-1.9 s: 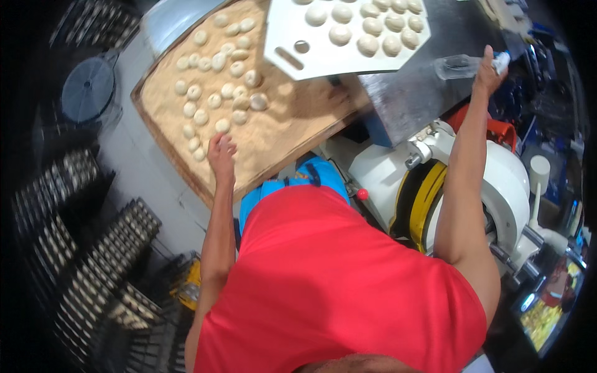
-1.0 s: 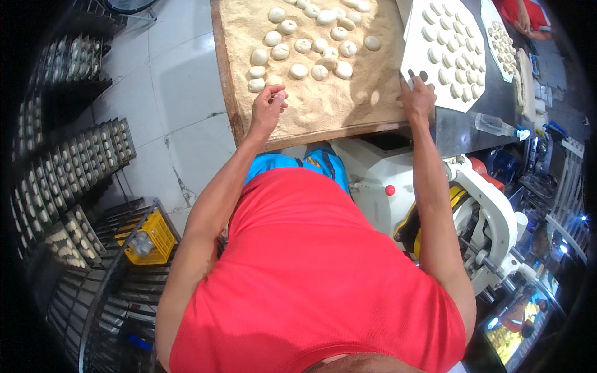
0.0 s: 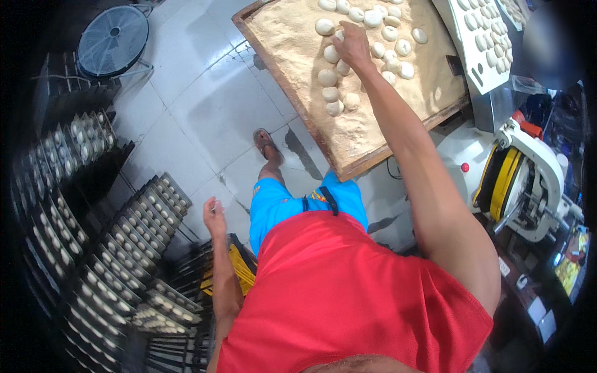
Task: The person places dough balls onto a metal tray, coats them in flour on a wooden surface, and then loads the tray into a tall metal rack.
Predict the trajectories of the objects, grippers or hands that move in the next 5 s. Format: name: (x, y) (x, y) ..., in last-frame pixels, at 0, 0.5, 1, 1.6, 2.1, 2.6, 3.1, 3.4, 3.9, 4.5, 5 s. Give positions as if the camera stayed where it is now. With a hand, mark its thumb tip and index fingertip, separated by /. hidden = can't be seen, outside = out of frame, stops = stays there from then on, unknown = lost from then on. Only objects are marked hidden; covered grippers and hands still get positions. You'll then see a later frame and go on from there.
dough ball: (325, 27) (325, 27) (312, 19) (291, 32) (296, 29) outside outside outside stops
dough ball: (340, 37) (343, 38) (345, 32) (302, 42) (300, 41) outside outside outside stops
dough ball: hidden hidden hidden hidden hidden hidden hidden (345, 8) (337, 14) (318, 16) (308, 8)
dough ball: hidden hidden hidden hidden hidden outside outside outside (314, 18) (316, 31) (309, 40)
left hand: (217, 201)/(212, 197) (291, 43)/(294, 31) (311, 26)/(322, 20) (276, 38)/(298, 38) (289, 33)/(301, 25) outside outside outside (321, 13)/(340, 17) (321, 11)/(336, 14) (302, 10)/(312, 8)
right hand: (334, 37)/(341, 22) (338, 41)/(348, 32) (334, 36)/(352, 31) (294, 59)/(313, 44) (294, 47)/(307, 46) outside outside (314, 6)/(330, 8) (303, 28)/(314, 23) (315, 37)/(330, 42) (306, 45)/(317, 53)

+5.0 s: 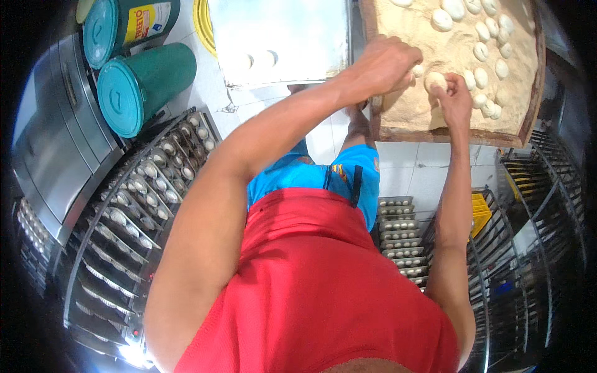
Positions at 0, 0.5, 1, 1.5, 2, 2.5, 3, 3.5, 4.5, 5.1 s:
dough ball: (416, 70) (301, 55) (297, 56) (293, 56) (293, 56) (293, 56) (293, 56) (293, 56) (296, 58) hidden
dough ball: (436, 82) (320, 56) (319, 56) (319, 56) (319, 56) (319, 56) (319, 56) (319, 56) (319, 54) hidden
dough ball: hidden hidden outside (414, 58) (340, 36) (262, 29) (244, 30) (236, 29) stops
dough ball: hidden hidden (441, 19) (428, 79) (443, 54) (336, 32) (268, 19) (232, 4) stops
left hand: (410, 73)/(411, 59) (296, 55)/(299, 45) (400, 7)/outside (399, 62)/(414, 49) (417, 42)/(411, 33) (268, 32)/(267, 21) (246, 28)/(242, 17) (257, 75)/(245, 54) (300, 66)/(304, 45) (344, 39)/(350, 11)
right hand: (434, 84)/(444, 78) (324, 59)/(325, 47) (434, 25)/(442, 10) (423, 86)/(427, 67) (437, 57)/(448, 49) (343, 39)/(350, 23) (277, 22)/(284, 9) (259, 12)/outside (322, 64)/(322, 43) (431, 19)/(451, 7)

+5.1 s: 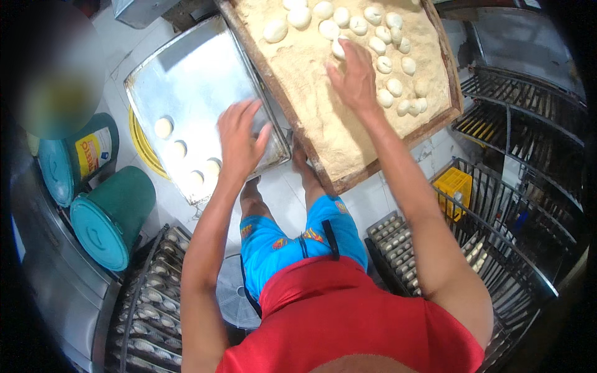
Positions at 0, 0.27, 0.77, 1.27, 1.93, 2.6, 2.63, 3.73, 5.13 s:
dough ball: (329, 29) (329, 34) (326, 56) (330, 57) (325, 64) (311, 87) (291, 90) (147, 107) (152, 104)
dough ball: (341, 48) (338, 56) (341, 81) (350, 68) (346, 90) (360, 78) (358, 76) (140, 85) (140, 85)
left hand: (265, 127)/(258, 101) (327, 45)/(335, 25) (319, 69)/(326, 43) (321, 72)/(334, 50) (318, 56)/(319, 41) (314, 94)/(306, 75) (292, 95)/(282, 77) (152, 101)/(144, 94) (302, 77)/(310, 55)
right hand: (327, 67)/(338, 44) (337, 65)/(342, 46) (341, 87)/(342, 69) (345, 80)/(352, 59) (346, 96)/(347, 80) (360, 82)/(366, 75) (358, 82)/(364, 73) (163, 74)/(163, 58) (332, 71)/(331, 52)

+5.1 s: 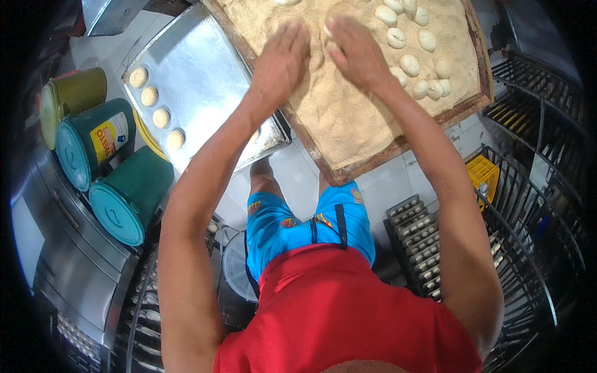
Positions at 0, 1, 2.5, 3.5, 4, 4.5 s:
dough ball: (298, 35) (251, 65) (237, 105) stops
dough ball: (332, 31) (359, 70) (214, 77) stops
dough ball: hidden hidden (285, 6) (307, 38) (205, 55) (202, 54)
dough ball: hidden hidden (310, 5) (339, 37) (257, 34) (186, 30)
left hand: (301, 55)/(307, 30) (256, 69)/(249, 55) (290, 15)/outside (298, 47)/(295, 29) (206, 54)/(199, 48) (203, 83)/(194, 78)
right hand: (336, 47)/(333, 25) (352, 75)/(363, 60) (316, 12)/outside (336, 45)/(347, 30) (268, 40)/(275, 16) (201, 26)/(197, 15)

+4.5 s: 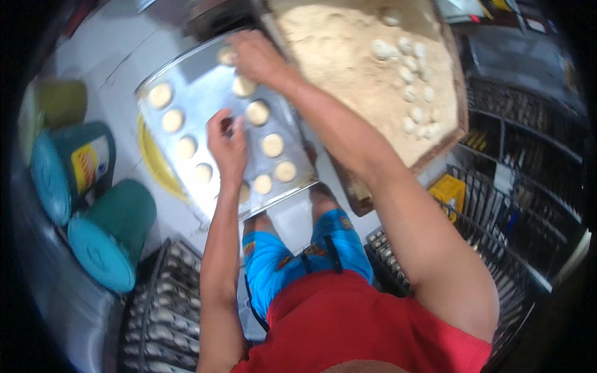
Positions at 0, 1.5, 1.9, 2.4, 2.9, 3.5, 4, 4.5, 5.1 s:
dough ball: hidden (346, 63) (355, 80) (238, 158) stops
dough ball: hidden (379, 81) (374, 93) (304, 124) (215, 129) stops
dough ball: hidden hidden hidden hidden hidden (406, 50) (361, 64) (357, 80) (358, 81)
dough ball: hidden hidden hidden hidden hidden (405, 77) (400, 80) (388, 91) (391, 81)
left hand: (241, 118)/(231, 110) (340, 71)/(345, 53) (349, 88)/(345, 72) (238, 159)/(230, 149) (238, 175)/(226, 164) (399, 58)/(406, 47) (351, 73)/(365, 53) (346, 90)/(363, 70) (347, 92)/(362, 76)
right hand: (241, 55)/(236, 41) (376, 81)/(375, 64) (371, 96)/(377, 83) (308, 124)/(311, 102) (230, 124)/(224, 111) (396, 81)/(404, 69) (387, 87)/(394, 75) (374, 101)/(379, 82) (378, 86)/(383, 71)

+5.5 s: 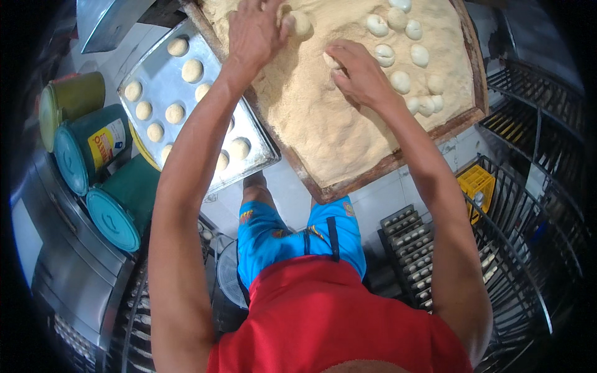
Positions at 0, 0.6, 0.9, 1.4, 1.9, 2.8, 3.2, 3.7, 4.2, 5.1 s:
metal baking tray: (191, 107) (191, 107) (191, 107) (191, 107) (191, 107) (199, 129) (200, 165) (383, 241) (465, 260) (488, 268)
dough ball: (298, 24) (312, 36) (172, 86) (164, 99) stops
dough ball: (333, 60) (346, 49) (316, 52) (150, 74) (149, 78) (148, 86) stops
left hand: (287, 20)/(282, 4) (302, 47)/(290, 31) (173, 87)/(166, 80) (161, 110)/(151, 103) (181, 176)/(177, 171) (171, 188)/(180, 188) (172, 228)/(174, 221) (268, 261)/(267, 236) (479, 240)/(471, 231) (517, 247)/(515, 237)
right hand: (335, 67)/(334, 44) (344, 53)/(351, 40) (324, 56)/(334, 37) (163, 67)/(163, 51) (165, 82)/(156, 68) (264, 133)/(271, 137) (283, 193)/(284, 190) (397, 297)/(388, 285) (425, 296)/(422, 288) (467, 284)/(465, 279)

